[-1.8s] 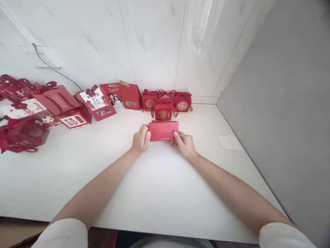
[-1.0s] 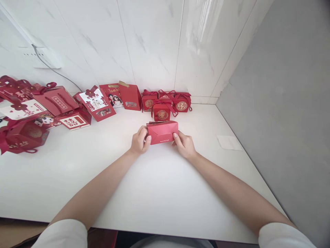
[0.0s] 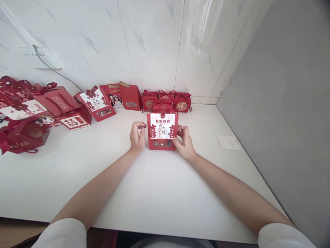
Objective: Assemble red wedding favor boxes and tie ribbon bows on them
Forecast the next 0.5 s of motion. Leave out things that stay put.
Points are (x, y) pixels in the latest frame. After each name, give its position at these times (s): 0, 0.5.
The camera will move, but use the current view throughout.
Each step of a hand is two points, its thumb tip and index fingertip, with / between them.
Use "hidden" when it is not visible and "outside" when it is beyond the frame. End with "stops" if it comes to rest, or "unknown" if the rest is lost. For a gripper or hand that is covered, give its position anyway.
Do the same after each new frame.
red favor box with window and strap tab: (162, 131) (162, 139)
left hand: (143, 129)/(145, 126) (155, 135)/(152, 121)

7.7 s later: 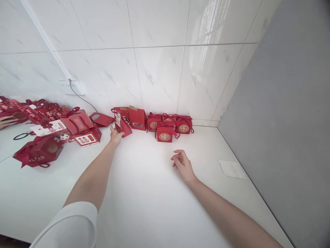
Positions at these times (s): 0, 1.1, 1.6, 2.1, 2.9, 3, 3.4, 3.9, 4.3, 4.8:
red favor box with window and flower clasp: (122, 123) (126, 134) (159, 157) (166, 159) (170, 161) (170, 161) (169, 160) (168, 160) (168, 160) (166, 154)
left hand: (126, 132)/(116, 124) (121, 140)/(121, 133) (150, 163)/(155, 148) (163, 156)/(159, 150) (167, 159)/(164, 152) (167, 158)/(163, 152) (167, 159)/(163, 151) (166, 158)/(162, 151) (166, 158)/(162, 151) (159, 152)/(159, 146)
right hand: (175, 157)/(175, 153) (175, 157)/(175, 154) (171, 160)/(176, 143) (176, 148)/(174, 143) (176, 140)/(175, 136) (174, 144)/(172, 138) (176, 151)/(174, 150) (176, 148)/(170, 146) (169, 149)/(167, 148) (172, 148)/(172, 140)

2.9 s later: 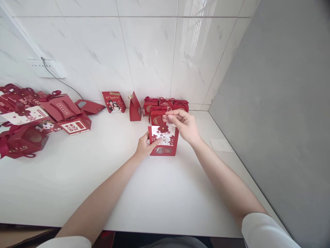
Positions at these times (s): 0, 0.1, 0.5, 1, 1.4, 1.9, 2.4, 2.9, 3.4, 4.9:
red favor box with window and flower clasp: (163, 140) (163, 140) (162, 140) (161, 139) (161, 140) (159, 135) (160, 129) (160, 130) (158, 129) (157, 133)
left hand: (161, 140)/(157, 135) (160, 139)/(156, 134) (160, 140)/(156, 134) (159, 139)/(155, 134) (159, 139)/(155, 134) (152, 134)/(152, 129) (152, 138)/(153, 136) (153, 140)/(156, 135) (151, 140)/(153, 134) (151, 145)/(153, 133)
right hand: (169, 117)/(167, 114) (166, 121)/(164, 117) (169, 129)/(167, 129) (168, 126)/(162, 124) (162, 128)/(160, 127) (164, 128)/(165, 122) (170, 134)/(171, 134) (170, 135)/(165, 135) (167, 138)/(168, 139) (164, 142)/(162, 136)

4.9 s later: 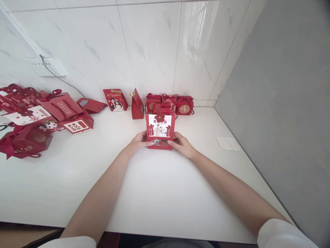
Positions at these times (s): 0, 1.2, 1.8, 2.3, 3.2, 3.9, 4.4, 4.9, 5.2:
red favor box with window and flower clasp: (160, 131) (161, 125) (160, 124) (156, 127) (161, 132) (158, 123) (163, 129) stops
left hand: (154, 144)/(156, 131) (149, 132)/(152, 133) (149, 130)/(149, 125) (149, 132)/(154, 125) (156, 143)/(158, 128) (148, 129)/(152, 125) (153, 134)/(155, 126) (153, 139)/(153, 127) (153, 139)/(153, 128)
right hand: (168, 141)/(166, 135) (167, 145)/(168, 129) (170, 141)/(166, 133) (165, 148)/(170, 127) (166, 148)/(167, 128) (173, 137)/(176, 124) (173, 135)/(173, 127) (172, 135)/(169, 131) (172, 135)/(169, 130)

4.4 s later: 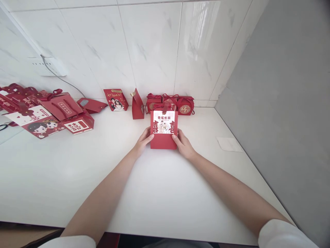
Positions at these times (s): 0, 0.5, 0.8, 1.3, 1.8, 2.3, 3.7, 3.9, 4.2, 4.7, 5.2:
red favor box with window and flower clasp: (164, 130) (162, 131) (162, 131) (163, 130) (163, 130) (163, 130) (160, 145) (161, 146) (159, 133) (164, 140) (165, 132)
right hand: (173, 135)/(173, 127) (172, 135)/(169, 131) (172, 135)/(169, 131) (172, 136)/(170, 131) (172, 136)/(170, 130) (172, 136)/(170, 130) (171, 138)/(167, 131) (170, 140)/(166, 134) (170, 137)/(170, 143) (178, 134)/(175, 130) (170, 143)/(173, 126)

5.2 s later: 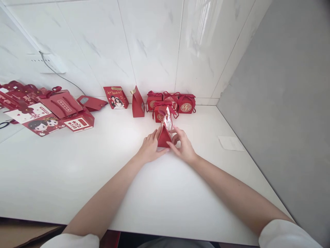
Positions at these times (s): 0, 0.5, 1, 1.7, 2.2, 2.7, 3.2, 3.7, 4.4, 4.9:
left hand: (169, 149)/(164, 127) (166, 149)/(162, 126) (157, 136)/(159, 124) (157, 135)/(154, 122) (158, 137)/(153, 121) (158, 138)/(153, 122) (159, 138)/(154, 122) (160, 139)/(153, 122) (163, 144)/(156, 122) (156, 136)/(156, 124)
right hand: (170, 142)/(174, 124) (171, 140)/(169, 125) (169, 143)/(169, 125) (171, 138)/(171, 136) (171, 140)/(175, 145) (173, 142)/(175, 146) (170, 141)/(176, 146) (173, 142)/(175, 145) (171, 142)/(174, 147) (171, 141)/(172, 144)

